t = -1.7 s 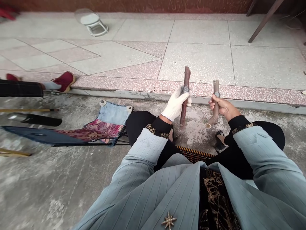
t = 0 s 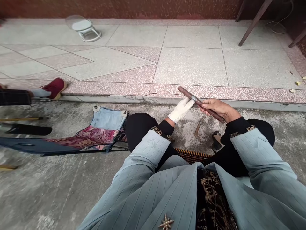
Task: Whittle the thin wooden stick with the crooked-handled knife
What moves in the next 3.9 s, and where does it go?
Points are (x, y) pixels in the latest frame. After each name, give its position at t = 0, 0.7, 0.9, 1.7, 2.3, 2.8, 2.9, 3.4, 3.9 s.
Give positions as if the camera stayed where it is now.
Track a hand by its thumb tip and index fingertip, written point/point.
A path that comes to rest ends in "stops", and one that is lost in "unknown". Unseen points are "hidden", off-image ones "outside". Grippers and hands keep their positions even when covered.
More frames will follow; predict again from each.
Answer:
reddish-brown wooden stick with metal band: (201, 105) (197, 100) (196, 100) (202, 96) (206, 101) (214, 91) (216, 95) (209, 104) (210, 98)
right hand: (200, 106)/(201, 109) (200, 104)/(198, 102) (198, 105)/(196, 100) (201, 98)/(198, 94) (199, 106)/(196, 107) (204, 92)/(202, 91) (205, 97)/(205, 98) (201, 109)/(199, 112) (204, 101)/(198, 99)

